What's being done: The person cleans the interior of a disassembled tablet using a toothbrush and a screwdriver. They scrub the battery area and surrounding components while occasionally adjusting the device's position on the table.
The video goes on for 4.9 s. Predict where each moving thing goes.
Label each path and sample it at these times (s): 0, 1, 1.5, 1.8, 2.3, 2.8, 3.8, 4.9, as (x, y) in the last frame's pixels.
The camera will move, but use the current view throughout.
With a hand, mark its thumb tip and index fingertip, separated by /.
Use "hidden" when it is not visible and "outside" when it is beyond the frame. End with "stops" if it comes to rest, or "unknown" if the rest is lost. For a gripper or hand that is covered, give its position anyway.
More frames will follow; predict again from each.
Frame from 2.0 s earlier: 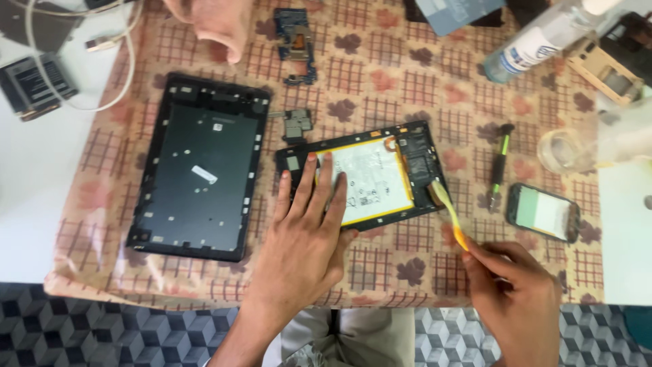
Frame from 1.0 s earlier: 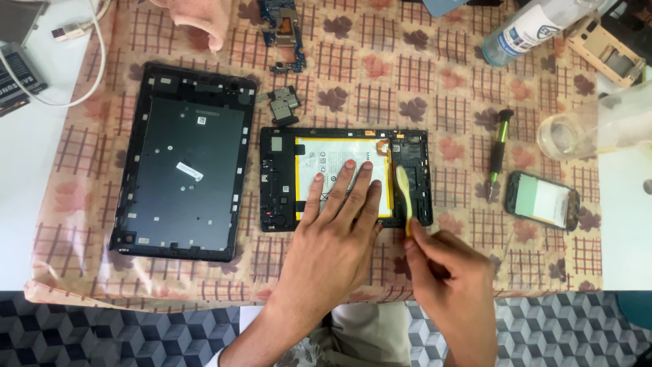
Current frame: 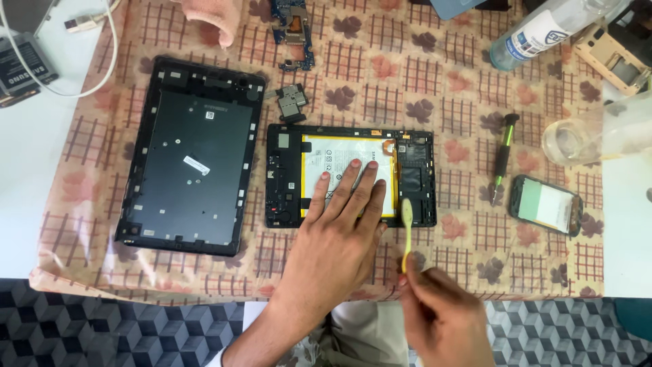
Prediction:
yellow and orange toothbrush: (405, 263) (427, 261) (430, 256) (440, 255) (447, 259) (443, 252) (440, 245) (439, 240)
left hand: (379, 226)/(376, 185) (381, 228)/(378, 185) (381, 230)/(378, 186) (379, 229)/(378, 185) (379, 227)/(378, 186) (379, 230)/(377, 186) (379, 229)/(380, 189) (382, 307)/(387, 293)
right hand: (411, 279)/(412, 253) (429, 280)/(427, 254) (433, 282)/(431, 253) (442, 286)/(438, 255) (447, 286)/(445, 254) (442, 270)/(440, 243) (445, 277)/(443, 242) (438, 264)/(441, 236)

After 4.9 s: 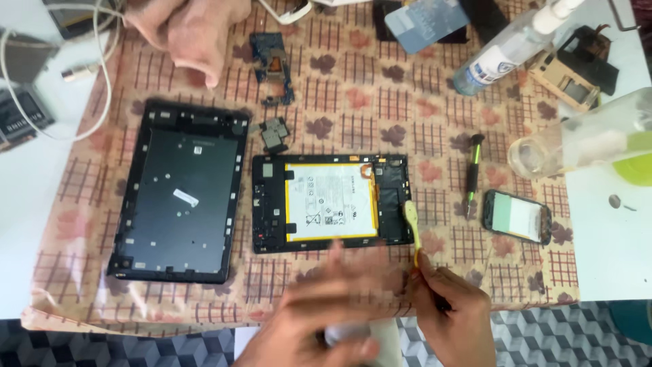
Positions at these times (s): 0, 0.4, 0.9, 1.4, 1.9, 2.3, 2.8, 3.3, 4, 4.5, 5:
yellow and orange toothbrush: (417, 258) (390, 233) (395, 249) (393, 243) (395, 243) (393, 245) (386, 257) (383, 236) (378, 217) (370, 202) (381, 196)
left hand: (363, 322)/(367, 310) (223, 230)/(278, 272) (257, 198)/(423, 180) (334, 351)/(361, 300) outside/(318, 346) outside/(317, 366) outside/(364, 350) (352, 256)/(337, 213) (346, 253)/(333, 212) (344, 256)/(335, 216) (310, 360)/(312, 355)
right hand: (418, 280)/(419, 254) (394, 255)/(392, 235) (400, 264)/(398, 246) (399, 264)/(398, 247) (400, 263)/(395, 244) (399, 263)/(396, 244) (392, 272)/(389, 249) (381, 255)/(377, 234) (379, 242)/(376, 232) (369, 233)/(368, 231) (375, 220)/(373, 212)

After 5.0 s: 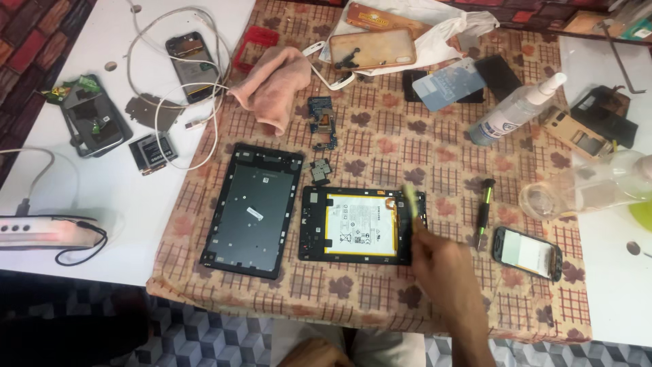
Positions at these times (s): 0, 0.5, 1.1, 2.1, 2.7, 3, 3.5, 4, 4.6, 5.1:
yellow and orange toothbrush: (416, 220) (415, 214) (423, 219) (411, 229) (407, 232) (421, 230) (459, 217) (491, 231) (455, 236) (431, 238)
left hand: outside outside outside/(334, 363) (389, 265)/(379, 227) stops
right hand: (410, 241)/(409, 234) (411, 234)/(409, 217) (415, 234)/(407, 220) (410, 243)/(410, 224) (417, 244)/(417, 224) (423, 245)/(424, 227) (452, 229)/(462, 208) (486, 239)/(493, 229) (453, 239)/(464, 231) (441, 246)/(441, 228)

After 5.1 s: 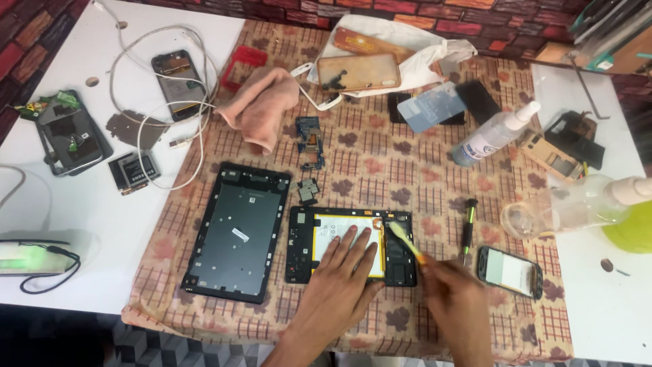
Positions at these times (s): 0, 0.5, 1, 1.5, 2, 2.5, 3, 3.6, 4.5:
yellow and orange toothbrush: (421, 258) (406, 254) (418, 259) (413, 252) (459, 257) (426, 235) stops
green and black screwdriver: (468, 233) (468, 233) (468, 233) (468, 233) (468, 233) (476, 236) (456, 252) (408, 261) (451, 277)
left hand: (379, 285)/(370, 248) (378, 288)/(368, 250) (378, 284)/(366, 246) (375, 285)/(365, 246) (376, 284)/(363, 248) (375, 286)/(364, 247) (372, 290)/(363, 250) (370, 292)/(362, 250) (392, 224)/(369, 222)
right hand: (431, 267)/(431, 249) (419, 266)/(413, 250) (426, 280)/(422, 258) (414, 261)/(413, 254) (455, 275)/(452, 258) (462, 237)/(480, 218) (438, 240)/(444, 237) (396, 264)/(406, 243) (447, 275)/(452, 273)

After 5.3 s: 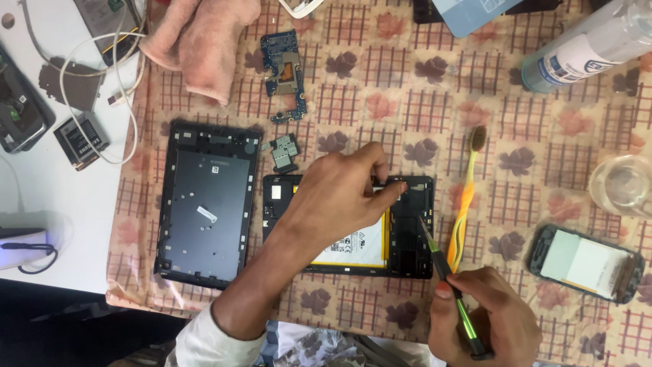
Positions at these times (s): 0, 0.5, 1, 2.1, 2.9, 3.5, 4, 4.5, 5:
green and black screwdriver: (451, 286) (456, 288) (452, 288) (459, 288) (462, 293) (465, 292) (473, 283) (519, 296) (475, 278)
left hand: (397, 190)/(379, 179) (392, 195)/(378, 186) (384, 202)/(397, 189) (374, 194)/(378, 196) (385, 190)/(372, 204) (328, 215)/(285, 170) (408, 275)/(369, 196) (382, 291)/(358, 211) (381, 289)/(358, 208)
right hand: (441, 279)/(462, 273) (444, 279)/(468, 276) (441, 280)/(464, 275) (451, 279)/(473, 273) (455, 283)/(470, 278) (459, 276)/(471, 274) (469, 268)/(472, 261) (516, 290)/(529, 286) (467, 266)/(475, 260)

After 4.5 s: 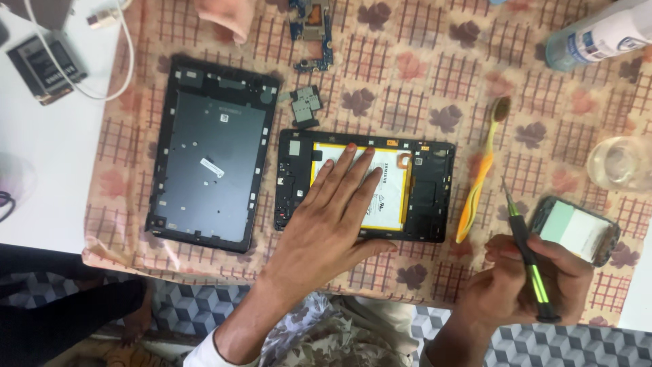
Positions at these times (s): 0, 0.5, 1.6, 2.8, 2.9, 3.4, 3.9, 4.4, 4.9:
yellow and orange toothbrush: (484, 168) (484, 168) (484, 168) (484, 168) (484, 168) (484, 168) (484, 168) (500, 164) (481, 225)
green and black screwdriver: (527, 253) (491, 234) (531, 250) (538, 257) (538, 257) (476, 225) (486, 229) (543, 180) (543, 180)
left hand: (394, 253)/(373, 173) (397, 250)/(373, 170) (397, 199)/(400, 195) (428, 215)/(425, 173) (421, 220)/(411, 185) (414, 217)/(409, 189) (410, 213)/(407, 185) (415, 220)/(414, 194) (425, 230)/(429, 186)
right hand: (525, 247)/(532, 245) (488, 225)/(486, 222) (524, 234)/(506, 235) (539, 245)/(518, 239) (538, 245)/(518, 239) (459, 212)/(474, 207) (489, 211)/(486, 214) (504, 178)/(525, 171) (475, 244)/(490, 226)

